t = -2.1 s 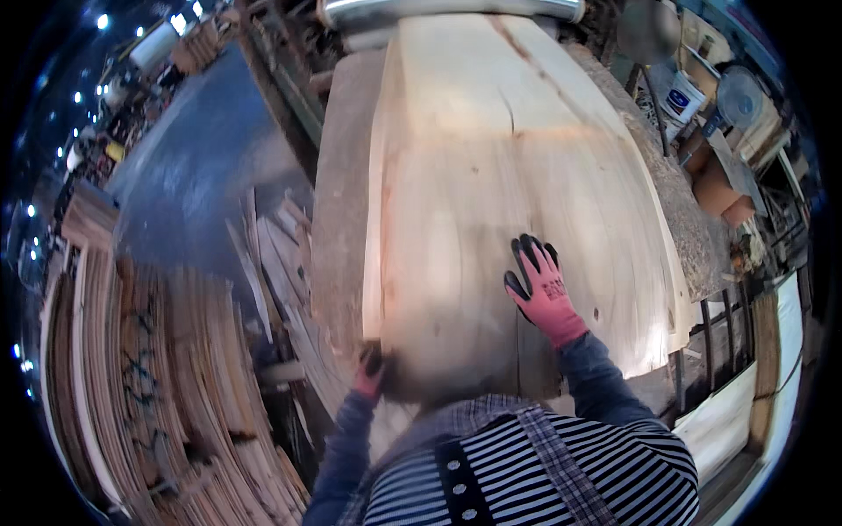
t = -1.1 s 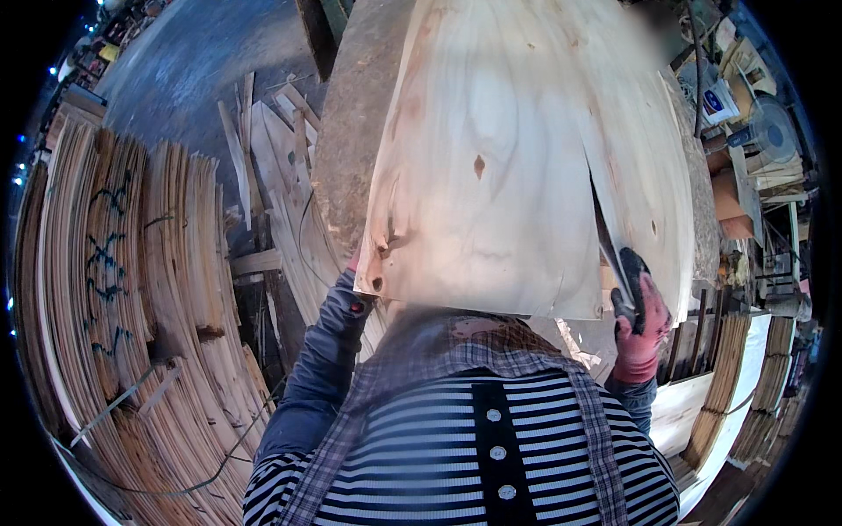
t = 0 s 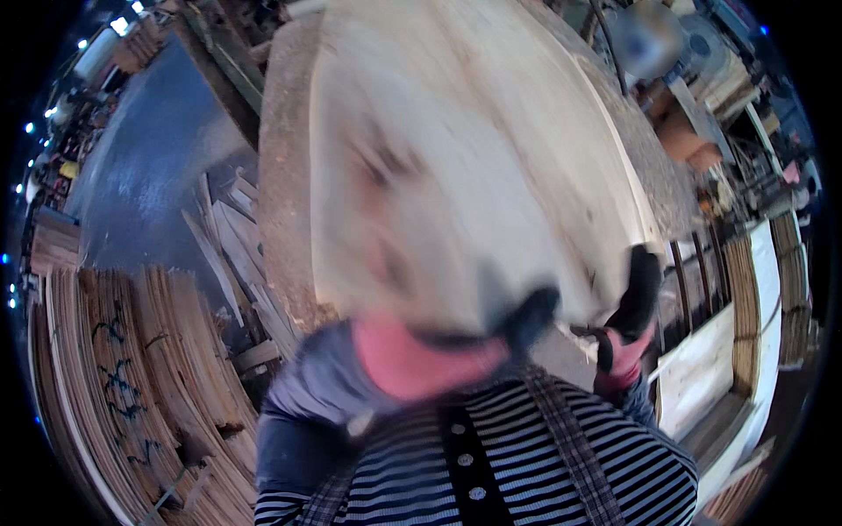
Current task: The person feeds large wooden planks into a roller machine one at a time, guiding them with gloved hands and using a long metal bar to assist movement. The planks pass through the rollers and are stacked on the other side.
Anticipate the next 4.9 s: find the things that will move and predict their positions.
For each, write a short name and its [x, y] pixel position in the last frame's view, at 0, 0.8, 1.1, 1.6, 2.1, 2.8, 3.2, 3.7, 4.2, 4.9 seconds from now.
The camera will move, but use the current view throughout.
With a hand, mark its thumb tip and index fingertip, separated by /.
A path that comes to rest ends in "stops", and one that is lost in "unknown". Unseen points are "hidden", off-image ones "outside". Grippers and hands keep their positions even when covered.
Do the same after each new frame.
pale veneer sheet with split end and knots: [467, 151] [530, 75] [466, 38] [427, 8] hidden hidden hidden hidden hidden hidden
veneer sheet with reddish streak: hidden [539, 290] [539, 290] [539, 290] [423, 220] [458, 54] [437, 5] hidden hidden hidden
veneer sheet with dark crack and small knots: hidden hidden hidden hidden hidden [468, 231] [468, 231] [391, 186] [444, 77] outside
left hand: [377, 281]/[374, 260] [390, 285]/[393, 265] [382, 315]/[349, 289] [364, 342]/[351, 325] [281, 315]/[278, 279] [322, 280]/[310, 268] [318, 272]/[318, 265] [261, 232]/[246, 186] [357, 303]/[330, 285] [334, 295]/[329, 285]
right hand: [620, 328]/[658, 270] [606, 229]/[602, 193] [519, 158]/[514, 134] [509, 342]/[505, 290] [570, 324]/[567, 295] [509, 159]/[510, 131] [468, 241]/[468, 190] [577, 284]/[603, 227] [497, 207]/[489, 174] [458, 188]/[459, 148]

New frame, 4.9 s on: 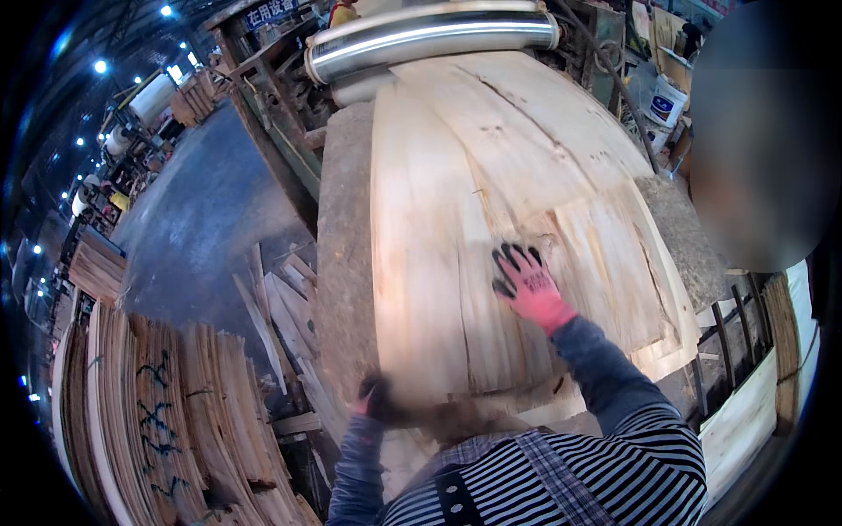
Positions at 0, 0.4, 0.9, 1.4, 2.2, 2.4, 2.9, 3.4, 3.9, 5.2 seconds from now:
veneer sheet with brown central streak: [487, 289] [487, 289] [527, 238] [544, 265] [494, 141] [493, 119] [446, 88] hidden hidden hidden
veneer sheet with brown and yellow streaks: hidden hidden hidden hidden [538, 273] [538, 273] [505, 257] [504, 280] [512, 218] [514, 231]
left hand: [384, 384]/[380, 375] [383, 380]/[378, 371] [376, 355]/[379, 350] [360, 433]/[366, 402] [396, 385]/[367, 365] [398, 378]/[370, 364] [387, 367]/[389, 342] [371, 443]/[369, 416] [409, 384]/[396, 370] [406, 384]/[400, 378]
right hand: [502, 293]/[503, 255] [540, 333]/[560, 283] [516, 408]/[525, 358] [567, 436]/[573, 395] [511, 245]/[504, 219] [489, 239]/[488, 209] [541, 398]/[548, 352] [567, 441]/[561, 411] [557, 386]/[550, 357] [551, 393]/[553, 368]

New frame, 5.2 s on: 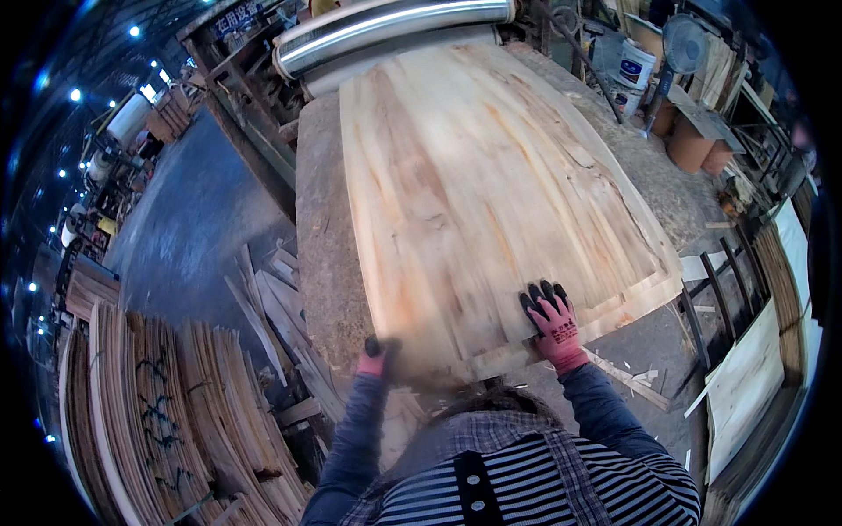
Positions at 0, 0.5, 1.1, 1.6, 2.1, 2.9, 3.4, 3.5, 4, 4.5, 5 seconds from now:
left hand: [392, 346]/[386, 341] [401, 357]/[392, 350] [405, 361]/[389, 354] [407, 346]/[397, 341] [358, 338]/[348, 317] [518, 508]/[569, 470] [475, 388]/[485, 351] [475, 386]/[489, 353] [483, 374]/[494, 354] [463, 377]/[475, 352] [471, 384]/[474, 353]
right hand: [533, 338]/[530, 311] [540, 354]/[538, 327] [538, 342]/[536, 319] [538, 336]/[536, 311] [538, 334]/[535, 308] [545, 334]/[539, 306] [533, 339]/[532, 312] [533, 339]/[532, 311] [538, 336]/[535, 309] [522, 341]/[520, 312] [521, 343]/[520, 312]

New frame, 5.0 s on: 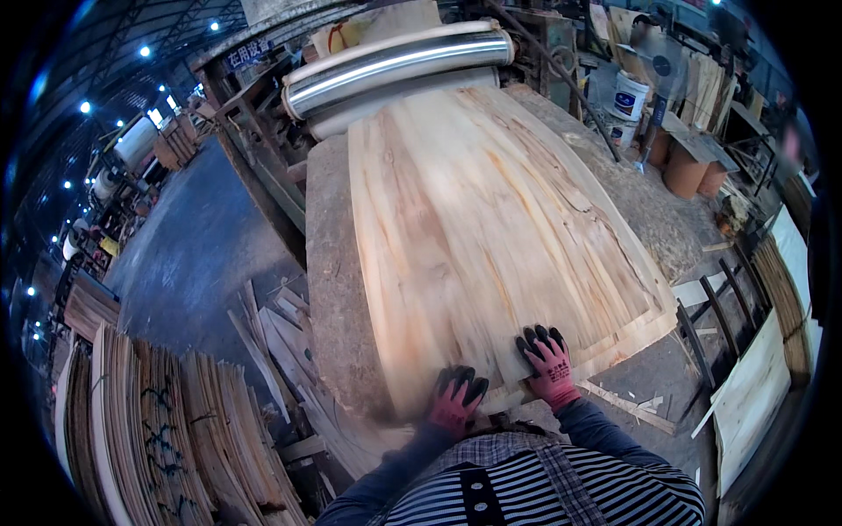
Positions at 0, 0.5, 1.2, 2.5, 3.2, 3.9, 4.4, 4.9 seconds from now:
veneer sheet with brown and yellow streaks: [480, 230] [480, 230] [480, 230] [476, 227] [460, 185] stops
left hand: [479, 421]/[481, 392] [479, 419]/[481, 391] [478, 419]/[482, 389] [405, 397]/[382, 372] [411, 383]/[407, 376] [408, 387]/[406, 385] stops
right hand: [526, 380]/[524, 351] [527, 379]/[527, 352] [528, 377]/[525, 352] [543, 364]/[533, 333] [529, 263]/[514, 237] [512, 297]/[502, 268] stops

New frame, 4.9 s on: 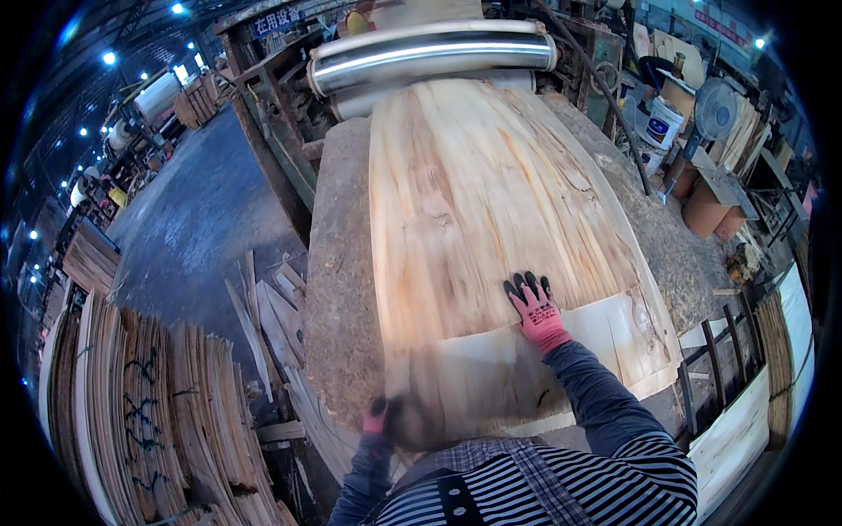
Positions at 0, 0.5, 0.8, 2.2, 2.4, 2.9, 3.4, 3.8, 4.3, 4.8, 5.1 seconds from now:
veneer sheet with brown and yellow streaks: [487, 197] [476, 184] [473, 146] hidden hidden hidden hidden hidden hidden hidden hidden
whitish veneer sheet with brown edges: [513, 373] [513, 373] [513, 373] [476, 196] [467, 171] [448, 121] hidden hidden hidden hidden hidden
plain grey-beige veneer sheet: hidden hidden hidden [498, 347] [498, 347] [498, 347] [470, 333] [465, 327] [474, 170] [458, 156] hidden
left hand: [399, 400]/[398, 397] [394, 409]/[392, 404] [399, 404]/[397, 401] [387, 409]/[371, 389] [419, 433]/[386, 410] [391, 416]/[382, 399] [422, 405]/[427, 389] [364, 443]/[362, 423] [409, 442]/[385, 420] [418, 427]/[395, 404] [419, 417]/[404, 388]
right hand: [517, 323]/[511, 292] [494, 291]/[484, 268] [488, 240]/[490, 211] [497, 310]/[492, 280] [481, 268]/[475, 240] [488, 348]/[493, 308] [532, 429]/[550, 390] [529, 436]/[529, 405] [481, 247]/[481, 221] [508, 366]/[514, 329] [528, 428]/[542, 392]

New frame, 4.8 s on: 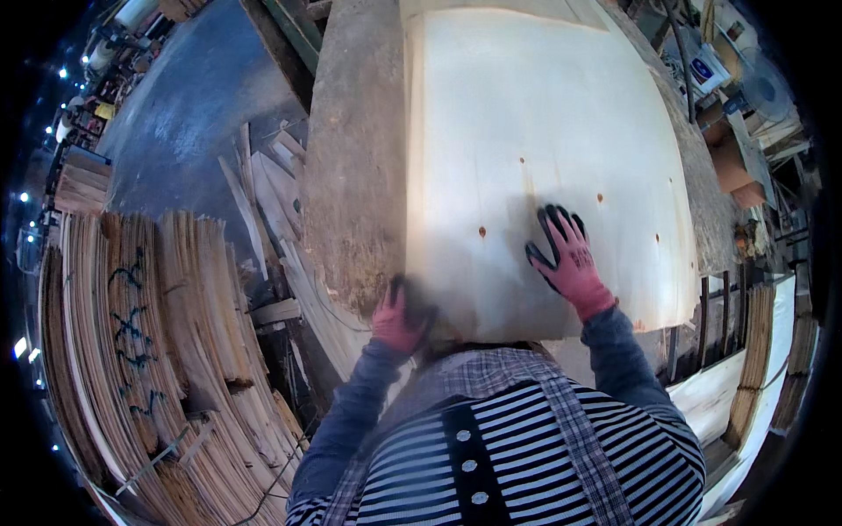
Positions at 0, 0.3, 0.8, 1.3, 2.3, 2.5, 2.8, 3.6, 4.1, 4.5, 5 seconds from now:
white veneer sheet with small brown knots: [546, 164] [546, 164] [520, 230] [523, 62] outside hidden hidden hidden hidden hidden hidden
plain cream veneer sheet: hidden hidden hidden [530, 281] [540, 162] [524, 232] [486, 187] outside outside hidden hidden
pale veneer sheet with notched end: hidden hidden hidden hidden hidden [392, 280] [392, 280] [392, 280] [560, 175] [565, 215] [546, 43]
left hand: [427, 313]/[402, 284] [428, 300]/[413, 264] [412, 339]/[412, 301] [395, 302]/[377, 278] [465, 341]/[469, 300] [445, 417]/[465, 392] [386, 352]/[383, 322] [418, 314]/[402, 291] [442, 298]/[450, 284] [308, 341]/[337, 314] [436, 312]/[401, 282]
right hand: [536, 253]/[548, 212] [547, 328]/[569, 291] [548, 362]/[573, 335] [522, 222]/[521, 183] [543, 346]/[573, 310] [592, 381]/[612, 356] [558, 351]/[567, 314] [486, 168]/[499, 125] [531, 351]/[561, 309] [537, 392]/[553, 353] [522, 177]/[522, 142]

